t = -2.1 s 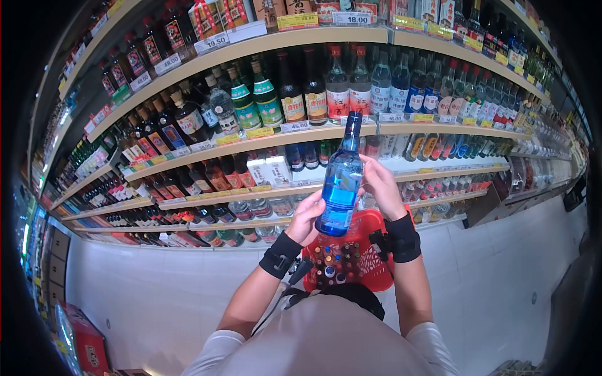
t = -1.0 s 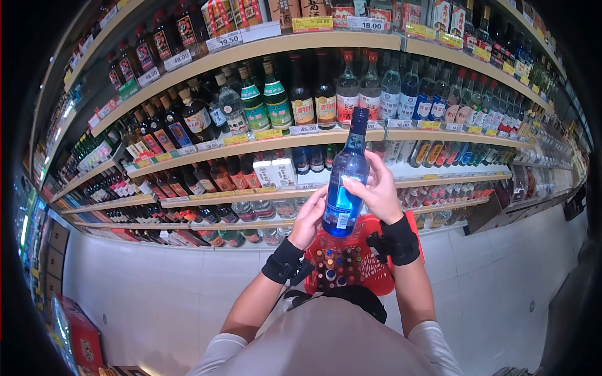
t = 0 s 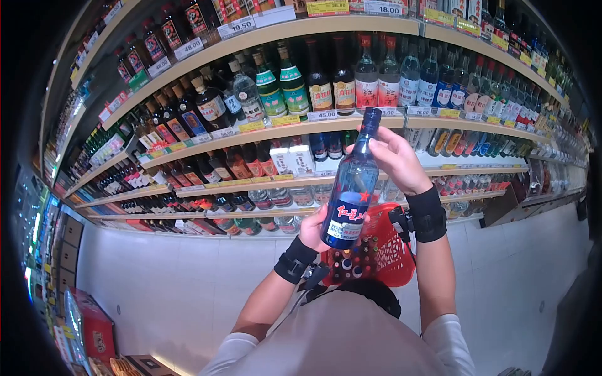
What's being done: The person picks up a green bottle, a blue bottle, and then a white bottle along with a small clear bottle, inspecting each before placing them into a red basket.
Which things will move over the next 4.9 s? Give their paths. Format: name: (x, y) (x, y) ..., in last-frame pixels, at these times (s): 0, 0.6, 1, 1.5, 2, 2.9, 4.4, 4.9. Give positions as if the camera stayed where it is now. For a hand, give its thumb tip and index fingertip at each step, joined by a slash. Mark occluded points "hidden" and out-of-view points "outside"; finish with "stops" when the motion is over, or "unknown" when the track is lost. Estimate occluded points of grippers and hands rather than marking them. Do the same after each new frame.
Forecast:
blue glass liquor bottle: (353, 190) (339, 198) (307, 214) (292, 234) (316, 244) (350, 255) (334, 263) (334, 264)
left hand: (322, 203)/(358, 201) (333, 236)/(329, 197) (301, 245)/(304, 211) (281, 257)/(289, 228) (304, 267)/(310, 247) (347, 273)/(339, 261) (305, 259)/(307, 259) (306, 259)/(309, 260)
right hand: (372, 143)/(359, 131) (347, 169)/(346, 157) (322, 181)/(323, 176) (308, 217)/(318, 220) (332, 225)/(336, 229) (342, 256)/(354, 251) (330, 264)/(340, 260) (329, 264)/(340, 261)

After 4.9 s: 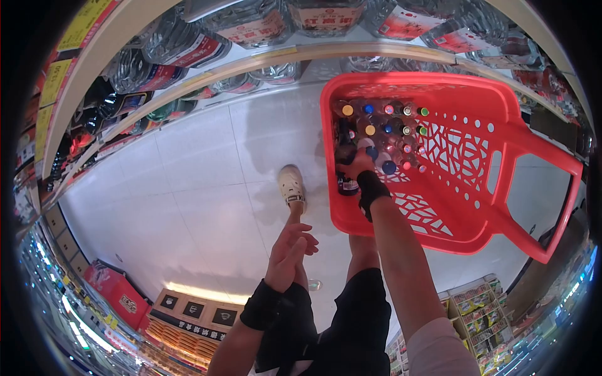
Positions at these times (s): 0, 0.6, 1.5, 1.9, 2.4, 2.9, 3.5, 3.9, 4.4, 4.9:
left hand: (303, 240)/(309, 229) (302, 240)/(311, 233) (234, 280)/(239, 283) (132, 329)/(145, 336) (86, 366)/outside unknown
right hand: (338, 167)/(358, 155) (341, 169)/(350, 154) (390, 179)/(389, 177) (429, 259)/(428, 248) (461, 321)/(466, 314) (499, 348)/(495, 343) (492, 359)/(497, 359) (490, 359)/(488, 367) (481, 360)/(477, 370) outside

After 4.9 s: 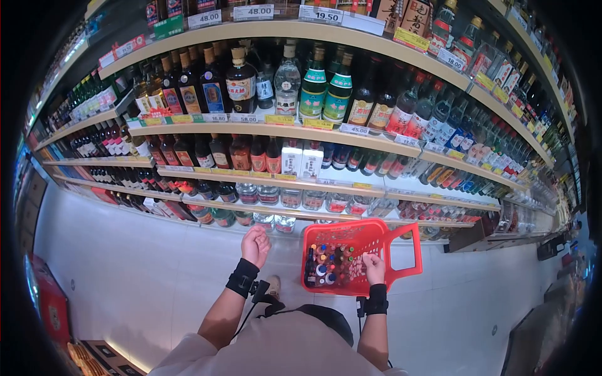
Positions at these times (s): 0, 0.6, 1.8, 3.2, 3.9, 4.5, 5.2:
white bottle with red cap: (311, 162) (311, 162) (310, 161) (322, 177) (371, 213) (398, 195) (406, 211)
small clear bottle: hidden hidden hidden (317, 162) (345, 204) (374, 199) (384, 216)
left hand: (260, 231)/(260, 230) (245, 202)/(244, 199) (217, 214)/(216, 212) (263, 204)/(266, 198) (348, 238)/(353, 193) (392, 229)/(375, 188) (386, 220)/(386, 212)
right hand: (363, 255)/(361, 258) (326, 215)/(332, 209) (302, 161)/(317, 154) (318, 182)/(335, 166) (371, 230)/(376, 195) (395, 219)/(412, 186) (408, 221)/(408, 204)

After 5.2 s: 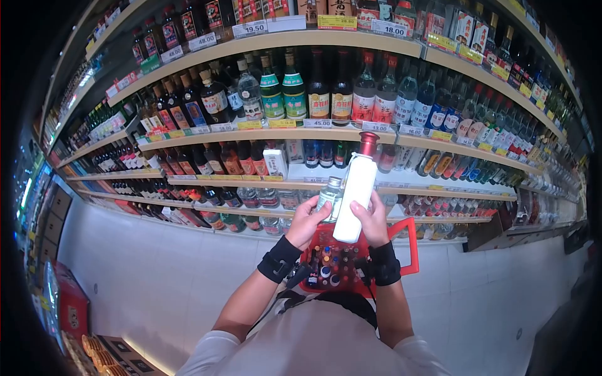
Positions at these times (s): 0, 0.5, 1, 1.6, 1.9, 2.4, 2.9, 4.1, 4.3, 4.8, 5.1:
white bottle with red cap: (356, 194) (361, 199) (362, 202) (363, 202) (355, 201) (326, 197) (315, 205) (319, 208) (335, 214) (351, 213) (342, 219)
small clear bottle: (329, 200) (335, 204) (335, 206) (335, 207) (328, 206) hidden hidden (295, 208) (309, 208) (331, 220) (317, 216)
left hand: (329, 204)/(334, 197) (346, 217)/(330, 201) (347, 217)/(328, 205) (346, 218)/(334, 199) (339, 217)/(323, 198) (302, 199)/(327, 198) (297, 206)/(325, 209) (298, 213)/(303, 201) (323, 227)/(302, 199) (346, 241)/(316, 212) (333, 234)/(311, 207)
right hand: (354, 204)/(359, 187) (360, 207)/(361, 193) (361, 209)/(363, 195) (358, 212)/(369, 195) (347, 211)/(365, 197) (341, 209)/(351, 191) (332, 209)/(338, 187) (322, 220)/(337, 193) (331, 212)/(337, 198) (355, 220)/(355, 199) (350, 221)/(349, 204)

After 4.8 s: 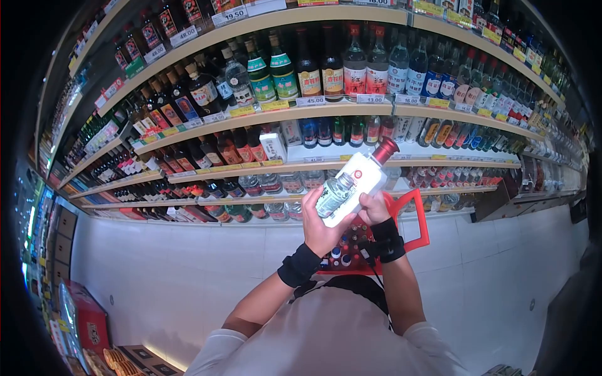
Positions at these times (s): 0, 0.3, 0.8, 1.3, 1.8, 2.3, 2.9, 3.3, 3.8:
white bottle with red cap: (354, 186) (345, 194) (334, 222) (336, 245) (349, 249) (344, 243) stops
small clear bottle: (334, 196) (319, 193) (315, 220) (316, 240) (335, 247) (333, 237) stops
left hand: (352, 216)/(317, 188) (338, 210)/(312, 185) (317, 222)/(313, 218) (314, 238)/(315, 242) (336, 248)/(332, 246) (335, 241)/(330, 236) (333, 236)/(333, 228) stops
right hand: (359, 194)/(356, 173) (354, 195)/(351, 178) (338, 215)/(346, 209) (337, 237)/(345, 232) (347, 241)/(359, 240) (341, 238)/(355, 235) (338, 238)/(351, 236) stops

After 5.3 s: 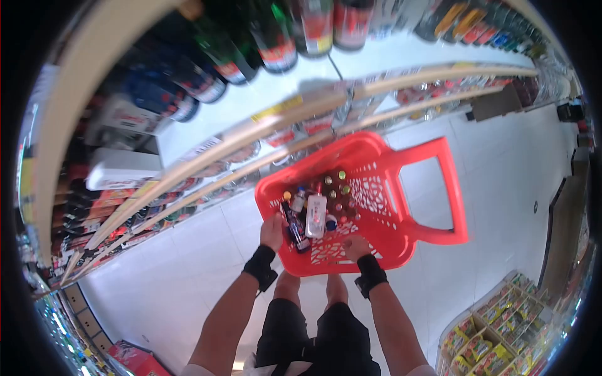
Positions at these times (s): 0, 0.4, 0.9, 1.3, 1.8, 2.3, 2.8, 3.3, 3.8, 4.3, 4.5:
left hand: (278, 216)/(283, 220) (260, 277)/(259, 266) (212, 360)/(210, 354) outside outside outside/(246, 374) outside (224, 372)/(231, 371) outside outside outside
right hand: (343, 246)/(344, 244) (365, 270)/(364, 265) (347, 317)/(353, 308) (289, 357)/(292, 354) (289, 364)/(292, 354) (313, 373)/(312, 368) outside outside outside outside outside

